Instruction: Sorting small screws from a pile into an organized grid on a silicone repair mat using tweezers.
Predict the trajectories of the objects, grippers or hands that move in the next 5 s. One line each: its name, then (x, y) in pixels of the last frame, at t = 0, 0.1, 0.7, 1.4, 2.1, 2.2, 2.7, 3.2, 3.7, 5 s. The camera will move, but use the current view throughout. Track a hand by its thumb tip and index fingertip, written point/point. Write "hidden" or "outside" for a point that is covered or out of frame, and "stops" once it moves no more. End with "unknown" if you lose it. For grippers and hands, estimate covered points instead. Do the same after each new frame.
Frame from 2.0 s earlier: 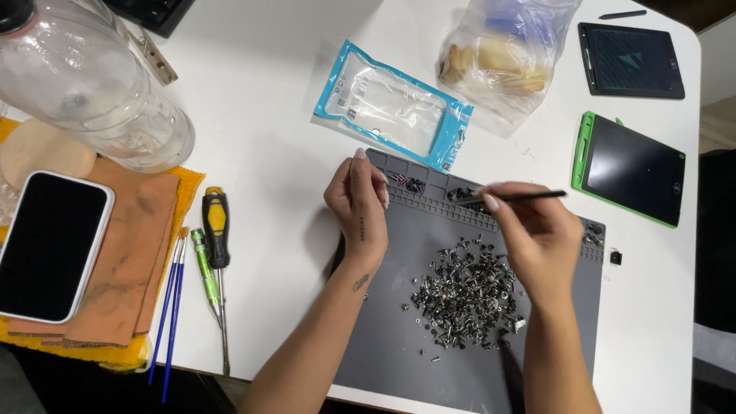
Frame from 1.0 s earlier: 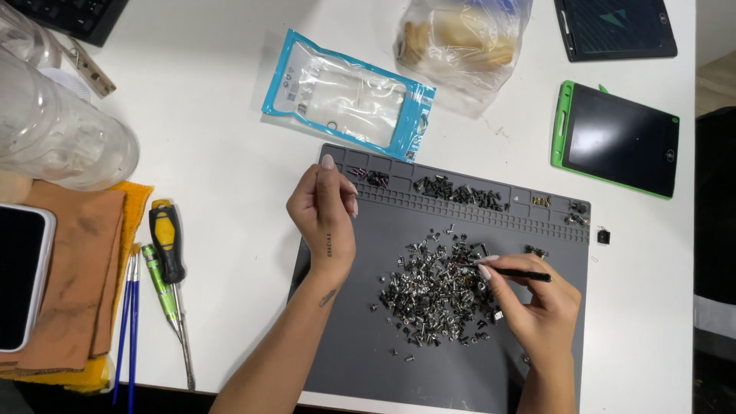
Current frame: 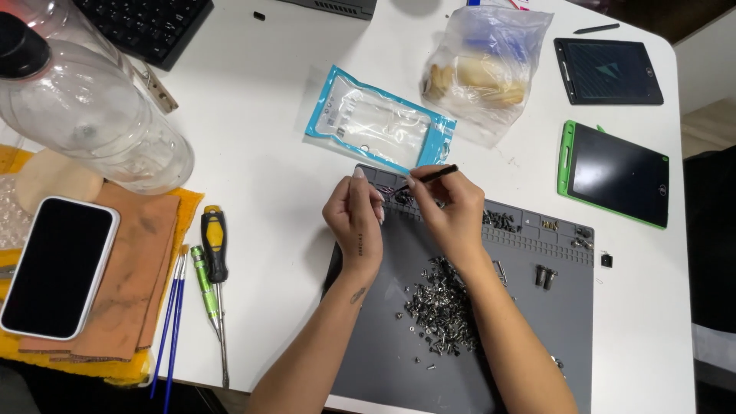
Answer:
black metal tweezers: (423, 179) (427, 178) (563, 284) (557, 280) (430, 185) (445, 189) (544, 261) (511, 245) (464, 203) (445, 200)
left hand: (359, 170)/(379, 201) (358, 170)/(378, 200) (366, 175)/(382, 210) (367, 175)/(385, 211) (364, 171)/(383, 202) (365, 171)/(382, 202) (364, 173)/(381, 209) (361, 174)/(380, 208) (342, 166)/(365, 194) (355, 172)/(375, 202)
right hand: (412, 180)/(414, 174) (413, 178)/(416, 171) (547, 281)/(554, 273) (539, 275)/(543, 272) (416, 183)/(418, 176) (429, 188)/(432, 181) (531, 258)/(536, 252) (500, 243)/(504, 238) (445, 201)/(450, 197) (432, 200)/(433, 196)

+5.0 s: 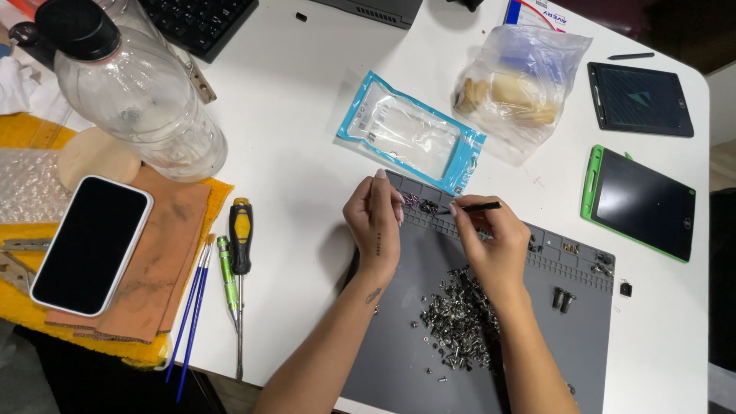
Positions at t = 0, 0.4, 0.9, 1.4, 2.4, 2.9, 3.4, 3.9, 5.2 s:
black metal tweezers: (469, 208) (473, 202) (448, 187) (467, 191) (458, 200) (466, 180) (458, 190) (467, 184) (467, 183)
right hand: (456, 207)/(458, 203) (458, 200)/(463, 197) (432, 187)/(436, 182) (450, 190)/(456, 186) (444, 202)/(440, 200) (455, 180)/(453, 178) (446, 194)/(445, 193) (458, 184)/(455, 183) (456, 183)/(457, 179)

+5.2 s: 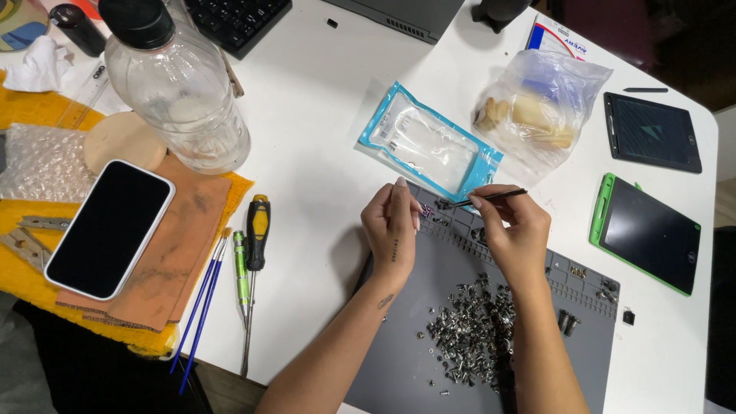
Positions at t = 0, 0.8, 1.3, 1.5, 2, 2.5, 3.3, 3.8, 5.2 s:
black metal tweezers: (486, 198) (479, 197) (483, 215) (491, 215) (595, 282) (551, 300) (507, 324) (501, 340) (508, 282)
left hand: (403, 182)/(419, 211) (403, 183)/(419, 212) (405, 182)/(419, 213) (405, 183)/(420, 213) (410, 186)/(421, 222) (451, 209)/(446, 242) (450, 205)/(448, 237) (431, 192)/(436, 229) (411, 184)/(423, 219)
right hand: (475, 197)/(476, 193) (468, 196)/(468, 193) (468, 214)/(468, 211) (476, 214)/(478, 210) (578, 275)/(583, 274) (533, 302)/(536, 293) (488, 332)/(484, 324) (488, 343)/(478, 345) (483, 289)/(481, 280)

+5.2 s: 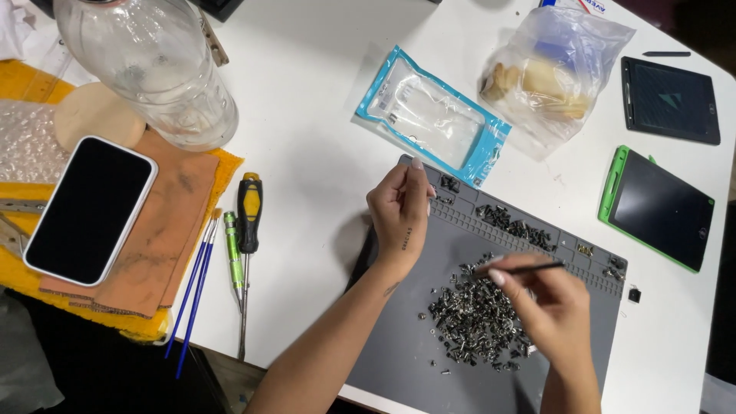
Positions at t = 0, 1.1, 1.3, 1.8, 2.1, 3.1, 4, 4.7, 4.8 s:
black metal tweezers: (519, 269) (546, 212) (520, 180) (533, 194) (535, 283) (507, 316) (522, 193) (561, 260) (542, 285)
left hand: (416, 164)/(428, 202) (422, 169)/(431, 206) (422, 168)/(434, 205) (422, 170)/(434, 206) (422, 167)/(430, 206) (446, 180)/(445, 215) (420, 166)/(432, 203) (428, 170)/(436, 208) (433, 172)/(437, 211)
right hand: (491, 277)/(489, 267) (525, 210)/(529, 206) (503, 178)/(505, 176) (512, 191)/(516, 188) (508, 291)/(509, 279) (486, 315)/(486, 313) (496, 192)/(501, 188) (536, 261)/(543, 252) (516, 291)/(520, 282)

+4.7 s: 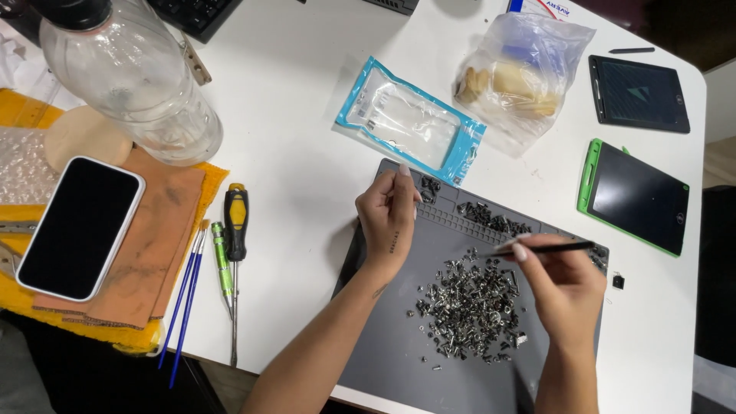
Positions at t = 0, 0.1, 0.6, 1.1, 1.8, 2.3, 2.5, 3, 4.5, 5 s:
black metal tweezers: (538, 250) (522, 275) (481, 311) (476, 310) (473, 184) (520, 289) (496, 328) (483, 363) (624, 293) (559, 329)
left hand: (404, 170)/(415, 207) (408, 172)/(416, 209) (414, 177)/(421, 213) (416, 176)/(423, 213) (403, 171)/(416, 208) (405, 172)/(414, 211) (413, 178)/(419, 213) (420, 182)/(425, 217) (427, 186)/(433, 223) (437, 192)/(437, 226)
right hand: (515, 252)/(521, 243) (498, 282)/(502, 273) (463, 316)/(456, 313) (461, 312)/(455, 315) (458, 184)/(459, 180) (491, 294)/(493, 285) (471, 333)/(472, 328) (475, 368)/(470, 368) (591, 287)/(600, 280) (547, 334)/(540, 329)

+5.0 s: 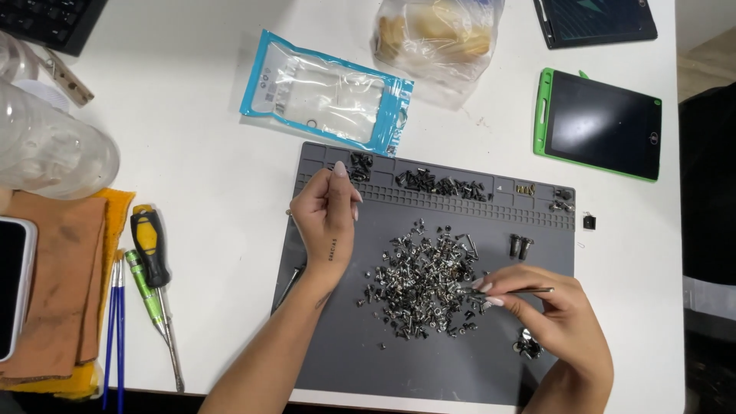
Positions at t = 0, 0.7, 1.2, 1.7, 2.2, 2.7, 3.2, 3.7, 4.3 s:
black metal tweezers: (506, 292) (504, 288) (502, 291) (499, 247) (394, 150) (543, 274) (527, 315) (466, 229) (386, 150)
left hand: (340, 170)/(355, 207) (339, 169)/(356, 207) (339, 171)/(356, 208) (320, 163)/(342, 202) (314, 160)/(339, 195) (316, 165)/(340, 202) (317, 164)/(339, 203) (314, 161)/(338, 197) (310, 157)/(337, 196)
right hand: (495, 300)/(486, 296) (490, 297)/(484, 292) (491, 296)/(484, 296) (478, 250)/(479, 248) (381, 154)/(382, 143) (522, 277)/(523, 270) (515, 318)/(513, 311) (440, 234)/(442, 227) (373, 154)/(372, 145)

